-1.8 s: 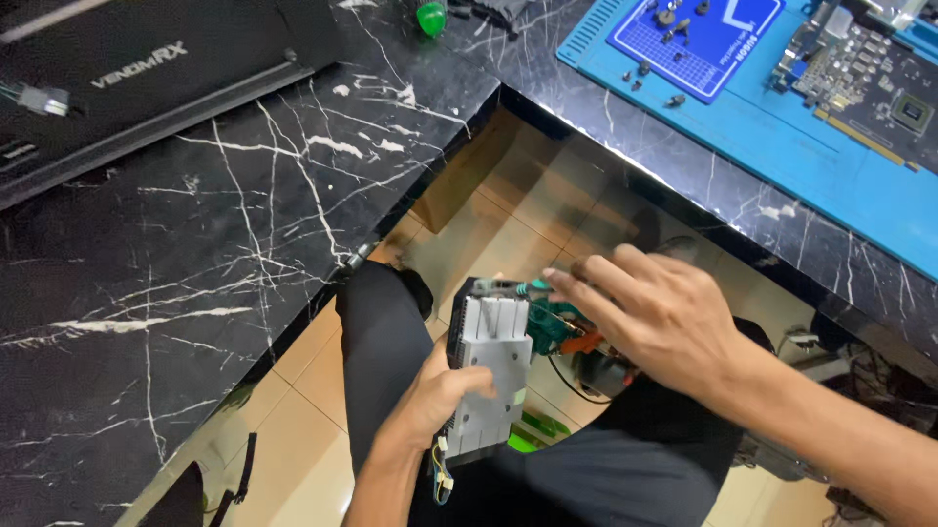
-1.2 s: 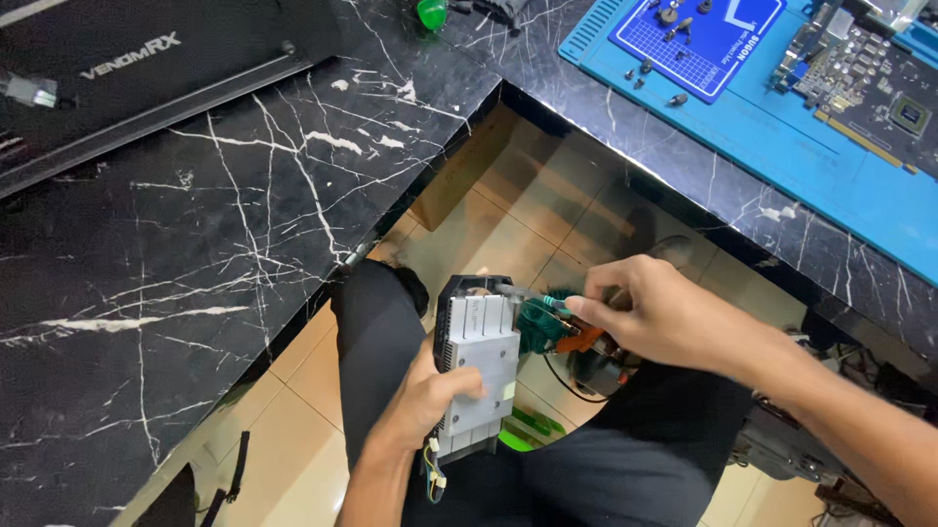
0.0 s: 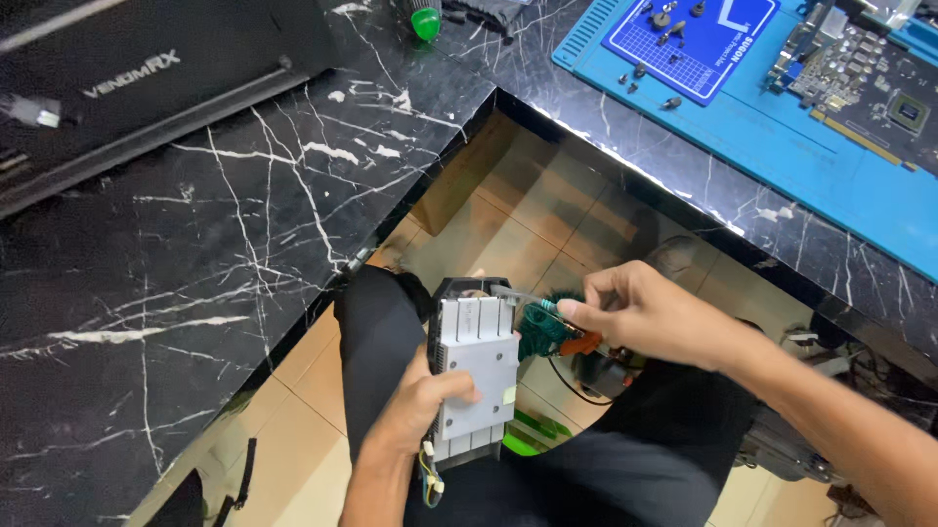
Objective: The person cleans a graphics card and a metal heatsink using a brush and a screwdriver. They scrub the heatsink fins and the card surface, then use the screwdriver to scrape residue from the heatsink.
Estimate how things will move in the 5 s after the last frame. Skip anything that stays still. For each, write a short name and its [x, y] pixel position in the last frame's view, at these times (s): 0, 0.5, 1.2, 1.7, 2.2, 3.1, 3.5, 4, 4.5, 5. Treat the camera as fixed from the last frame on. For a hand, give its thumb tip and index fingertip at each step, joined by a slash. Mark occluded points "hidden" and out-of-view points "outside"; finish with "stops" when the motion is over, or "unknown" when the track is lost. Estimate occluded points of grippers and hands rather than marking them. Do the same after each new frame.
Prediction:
teal toothbrush: [557, 307] [525, 315] [569, 286] [560, 312] [532, 306] [579, 287] [570, 294] [566, 299] [568, 275] [557, 300]
left hand: [474, 397]/[481, 342] [477, 388]/[482, 340] [481, 391]/[488, 344] [481, 397]/[492, 336] [490, 393]/[498, 295] [492, 393]/[500, 343] [488, 388]/[498, 325] [488, 391]/[506, 315] [494, 388]/[493, 281] [489, 394]/[499, 321]
right hand: [557, 313]/[610, 334] [527, 304]/[543, 343] [575, 295]/[598, 287] [567, 322]/[619, 350] [533, 322]/[576, 351] [586, 304]/[619, 311] [574, 314]/[609, 323] [575, 318]/[619, 336] [586, 266]/[608, 297] [559, 309]/[619, 322]

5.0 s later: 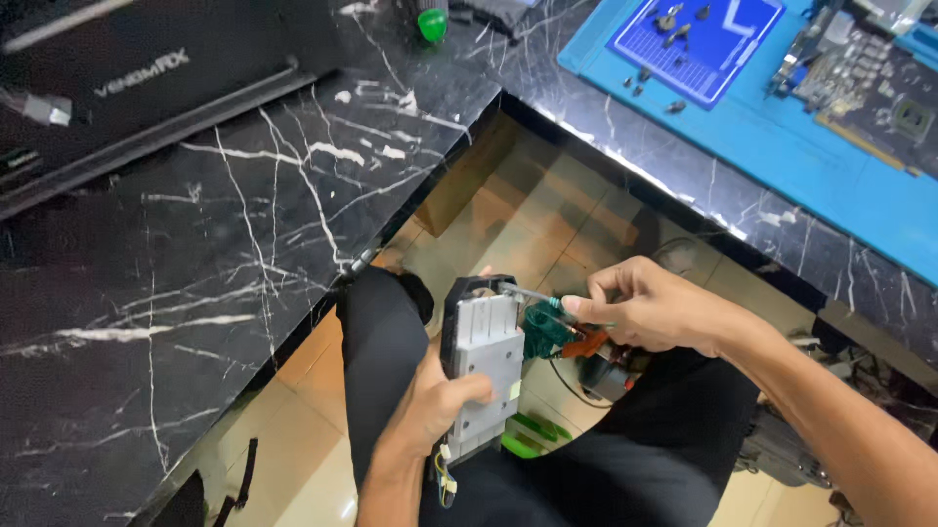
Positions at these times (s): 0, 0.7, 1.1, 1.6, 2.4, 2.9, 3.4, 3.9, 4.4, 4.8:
silver heatsink with black shroud: [484, 369] [480, 357] [492, 368] [500, 387] [494, 420] [477, 405] [479, 397] [473, 318] [486, 300] [496, 294]
teal toothbrush: [560, 305] [515, 330] [578, 296] [572, 306] [612, 339] [584, 351] [595, 343] [615, 341] [579, 372] [570, 376]
left hand: [491, 397]/[502, 325] [494, 385]/[479, 281] [501, 400]/[498, 288] [495, 422]/[516, 321] [476, 459]/[517, 304] [475, 479]/[505, 326] [476, 462]/[516, 341] [460, 320]/[499, 264] [466, 296]/[509, 261] [479, 290]/[515, 257]
right hand: [562, 313]/[621, 327] [526, 342]/[573, 379] [580, 313]/[626, 329] [580, 330]/[601, 331] [616, 363]/[671, 395] [591, 374]/[655, 389] [596, 369]/[644, 379] [623, 364]/[618, 348] [594, 396]/[613, 404] [583, 395]/[603, 402]

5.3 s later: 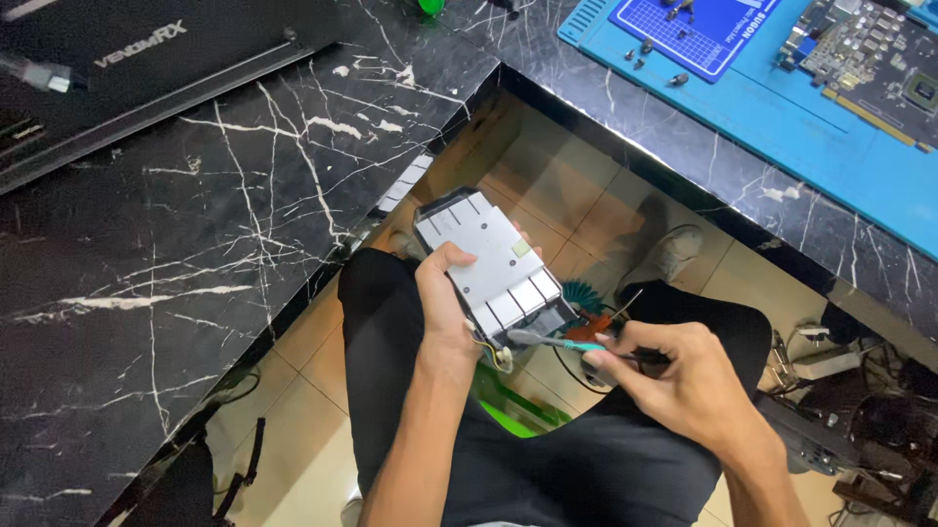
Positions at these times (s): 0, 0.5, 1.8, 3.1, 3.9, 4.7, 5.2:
silver heatsink with black shroud: [494, 266] [498, 273] [507, 262] [507, 277] [524, 285] [512, 290] [513, 292]
teal toothbrush: [580, 346] [593, 343] [613, 342] [632, 349] [633, 373] [644, 343] [630, 358]
left hand: [474, 265]/[499, 223] [482, 269]/[510, 232] [494, 259]/[515, 224] [503, 272]/[509, 254] [524, 283]/[547, 249] [505, 289]/[530, 257] [515, 297]/[545, 264]
right hand: [590, 363]/[608, 380] [603, 363]/[624, 379] [624, 364]/[629, 385] [639, 368]/[660, 388] [647, 396]/[677, 409] [659, 365]/[694, 382] [638, 381]/[655, 378]

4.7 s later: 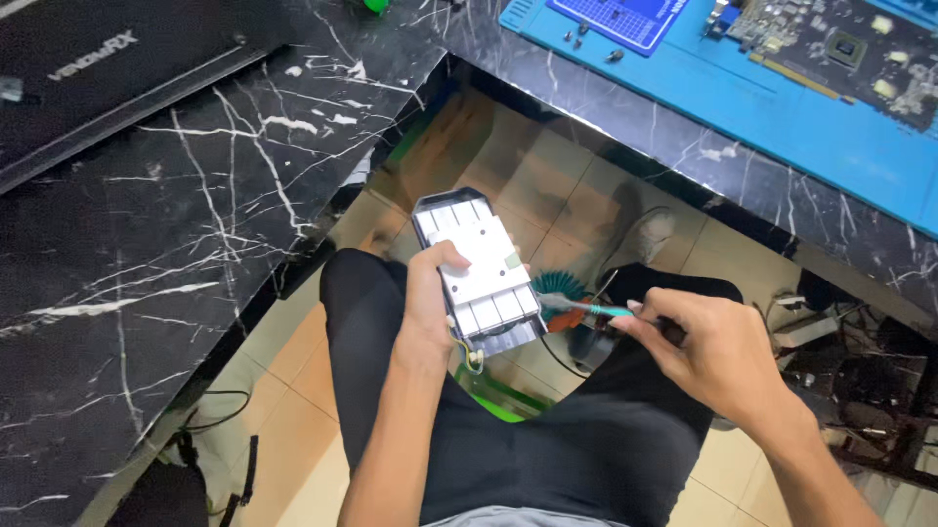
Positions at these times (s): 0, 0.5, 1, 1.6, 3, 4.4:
teal toothbrush: [607, 310] [594, 325] [621, 305] [583, 340] [591, 336] [608, 321]
left hand: [470, 271]/[493, 240] [479, 277]/[508, 244] [474, 273]/[503, 235] [480, 279]/[499, 250] [463, 263]/[475, 234] [473, 272]/[491, 226]
right hand: [622, 329]/[656, 342] [603, 346]/[619, 341] [641, 320]/[677, 324] [594, 351]/[635, 358] [594, 355]/[615, 345] [622, 342]/[653, 384]

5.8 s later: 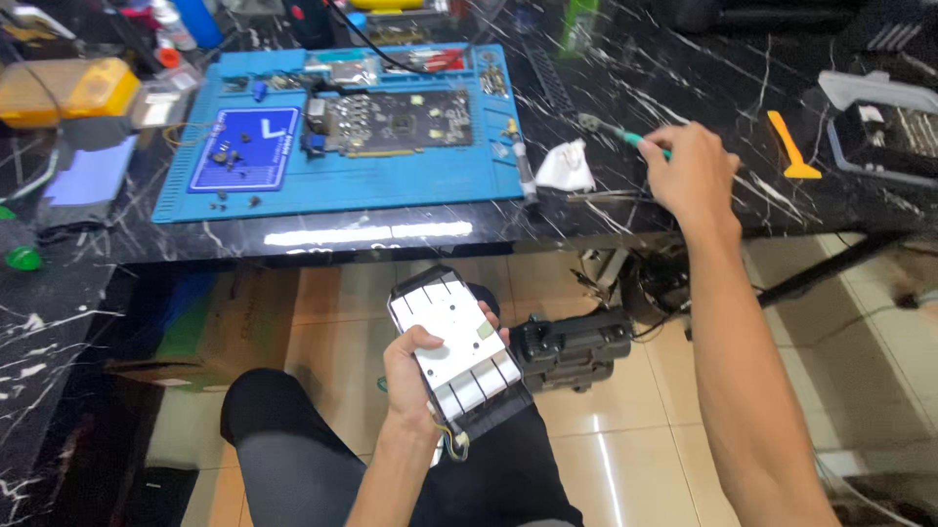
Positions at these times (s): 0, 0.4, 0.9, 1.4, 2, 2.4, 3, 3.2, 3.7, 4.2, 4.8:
silver heatsink with black shroud: [459, 351] [424, 349] [310, 416] [287, 436] [321, 429] [378, 420] [393, 410] [398, 412] [380, 416] [331, 433] [271, 415]
orange air blow gun with metal nozzle: [413, 369] [413, 369] [413, 369] [413, 369] [413, 369] [413, 369] [413, 369] [413, 369] [413, 369] [407, 364] [371, 370]
left hand: [444, 349]/[474, 309] [405, 352]/[438, 303] [287, 427]/[317, 364] [274, 440]/[296, 377] [311, 431]/[329, 374] [382, 409]/[388, 385] [404, 390]/[404, 386] [395, 411]/[398, 402] [376, 417]/[385, 401] [323, 450]/[334, 396] [256, 433]/[266, 379]
right hand: [644, 150]/[641, 157] [560, 224]/[567, 225] [452, 363]/[450, 352] [440, 336]/[444, 326] [441, 341]/[433, 336] [452, 382]/[454, 358] [454, 350]/[463, 342] [453, 345]/[460, 352] [445, 357]/[453, 364] [426, 385]/[437, 383] [399, 378]/[387, 366]

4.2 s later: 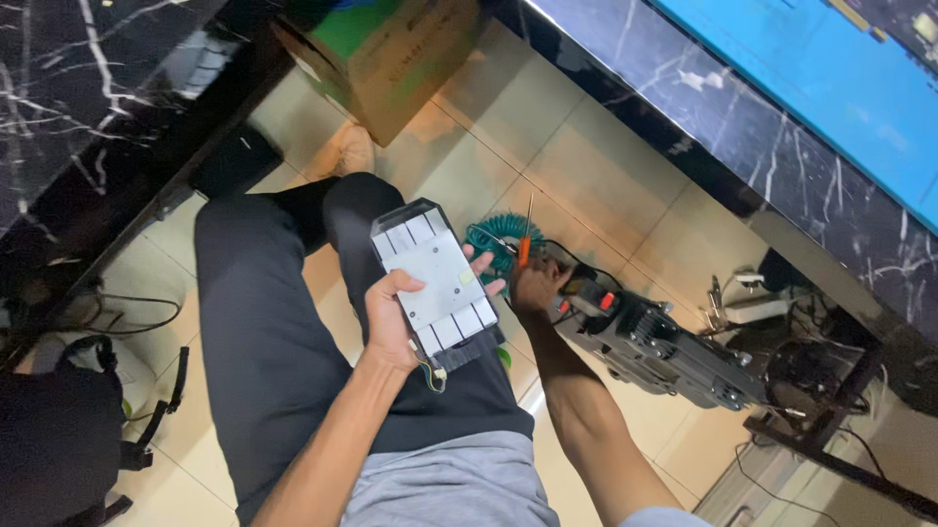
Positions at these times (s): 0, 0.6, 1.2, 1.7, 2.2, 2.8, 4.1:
silver heatsink with black shroud: [437, 284] [397, 217] [410, 151] [385, 158] [392, 163] [463, 214] [370, 179]
orange air blow gun with metal nozzle: [523, 249] [514, 292] [483, 378] [446, 411] [537, 361] [609, 321] [448, 414]
left hand: [422, 298]/[462, 247] [376, 228]/[415, 173] [410, 169]/[446, 117] [397, 182]/[418, 116] [393, 178]/[401, 127] [477, 234]/[486, 189] [401, 189]/[399, 142]
right hand: [519, 277]/[527, 282] [533, 286]/[527, 259] [521, 343]/[522, 397] [500, 336]/[513, 392] [529, 335]/[532, 345] [590, 322]/[605, 320] [489, 338]/[510, 389]

